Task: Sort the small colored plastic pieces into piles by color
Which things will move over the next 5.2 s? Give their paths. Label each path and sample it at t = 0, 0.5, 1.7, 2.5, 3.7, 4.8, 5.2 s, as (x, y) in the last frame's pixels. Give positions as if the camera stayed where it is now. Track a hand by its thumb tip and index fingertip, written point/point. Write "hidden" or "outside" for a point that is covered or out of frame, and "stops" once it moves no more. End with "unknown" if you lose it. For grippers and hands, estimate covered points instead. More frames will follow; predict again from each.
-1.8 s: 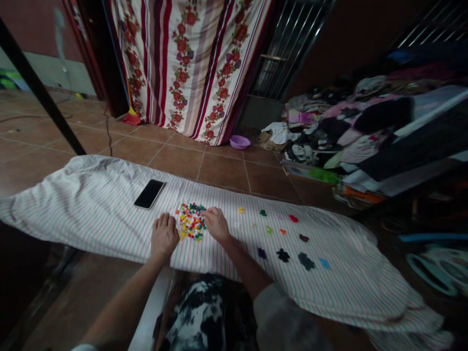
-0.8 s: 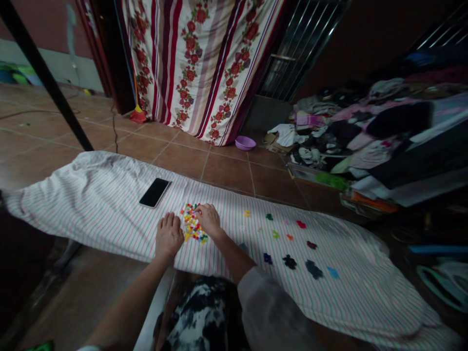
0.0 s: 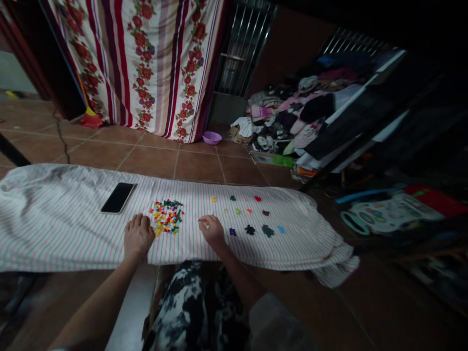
small dark gray plastic piece: (200, 220) (255, 232) (272, 231) hidden hidden hidden hidden
small light gray plastic piece: hidden hidden hidden hidden hidden (188, 219) (209, 223)
right hand: (202, 222)/(199, 221) (257, 235)/(253, 233) (275, 236)/(270, 232) (229, 221)/(222, 217) (178, 207)/(174, 207) (188, 223)/(185, 220) (209, 229)/(206, 224)

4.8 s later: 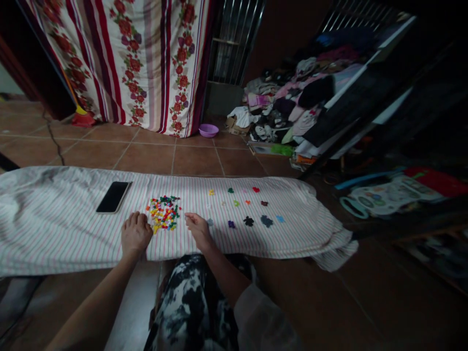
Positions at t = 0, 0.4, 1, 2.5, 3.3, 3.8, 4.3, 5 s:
small light gray plastic piece: (186, 214) (207, 217) (214, 222) hidden hidden hidden hidden hidden
small dark gray plastic piece: hidden hidden hidden hidden hidden (176, 197) (183, 200) (194, 206)
right hand: (186, 218)/(183, 216) (207, 223)/(205, 218) (217, 230)/(212, 221) (206, 223)/(204, 229) (175, 201)/(172, 201) (176, 201)/(173, 200) unknown

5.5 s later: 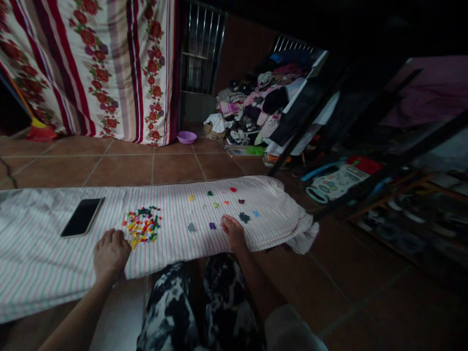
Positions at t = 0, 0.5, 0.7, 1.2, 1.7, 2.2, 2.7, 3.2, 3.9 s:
small dark gray plastic piece: (222, 218) (250, 223) (249, 221) hidden hidden hidden hidden hidden hidden
right hand: (223, 219)/(223, 217) (253, 224)/(249, 222) (252, 224)/(247, 221) (250, 225)/(248, 221) (232, 217)/(229, 214) (169, 218)/(163, 218) (153, 210)/(147, 211) (157, 213)/(151, 216) (154, 210)/(151, 211)

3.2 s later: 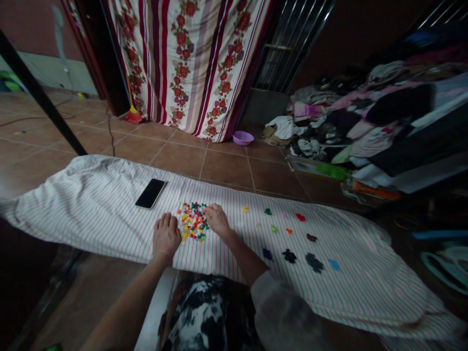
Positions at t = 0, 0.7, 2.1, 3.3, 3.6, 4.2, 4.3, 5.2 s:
small light gray plastic piece: hidden (203, 206) (248, 228) (247, 245) hidden hidden hidden hidden
right hand: (208, 214)/(201, 214) (206, 209)/(202, 209) (247, 233)/(247, 229) (251, 253)/(245, 243) (251, 253)/(245, 243) (249, 246)/(242, 239) (242, 243)/(235, 236) (201, 209)/(199, 212)

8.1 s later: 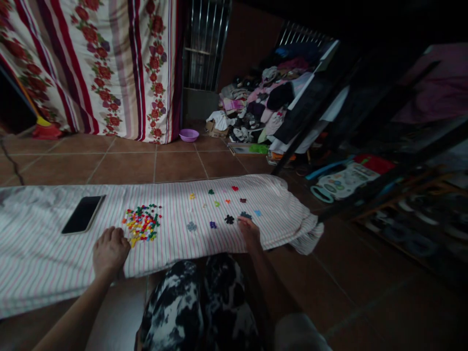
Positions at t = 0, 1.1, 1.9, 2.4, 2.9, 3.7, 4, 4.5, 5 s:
small dark gray plastic piece: (238, 219) (251, 220) hidden hidden hidden hidden hidden hidden hidden
right hand: (240, 222)/(237, 218) (256, 223)/(251, 219) (257, 224)/(255, 218) (224, 210)/(220, 207) (154, 214)/(142, 213) (164, 213)/(148, 215) (168, 208)/(155, 211) (165, 210)/(154, 207) (170, 208)/(162, 206)

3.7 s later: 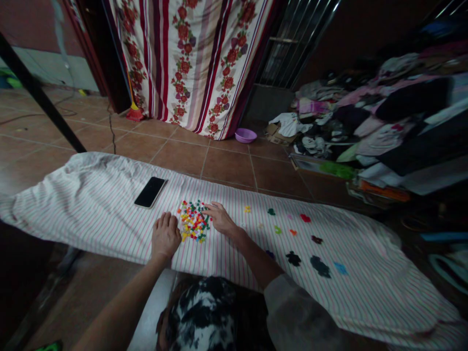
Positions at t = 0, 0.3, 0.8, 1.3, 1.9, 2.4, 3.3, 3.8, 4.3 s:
left hand: (175, 228)/(177, 220) (175, 228)/(177, 220) (175, 228)/(176, 220) (175, 228)/(176, 220) (175, 227)/(176, 220) (174, 227)/(177, 219) (176, 226)/(178, 218) (184, 229)/(186, 218) (181, 228)/(183, 215)
right hand: (214, 218)/(199, 214) (218, 214)/(206, 212) (215, 214)/(205, 207) (221, 214)/(213, 209) (210, 218)/(201, 210) (197, 220)/(186, 211) (200, 230)/(189, 220) (209, 225)/(200, 216) (213, 228)/(204, 220)

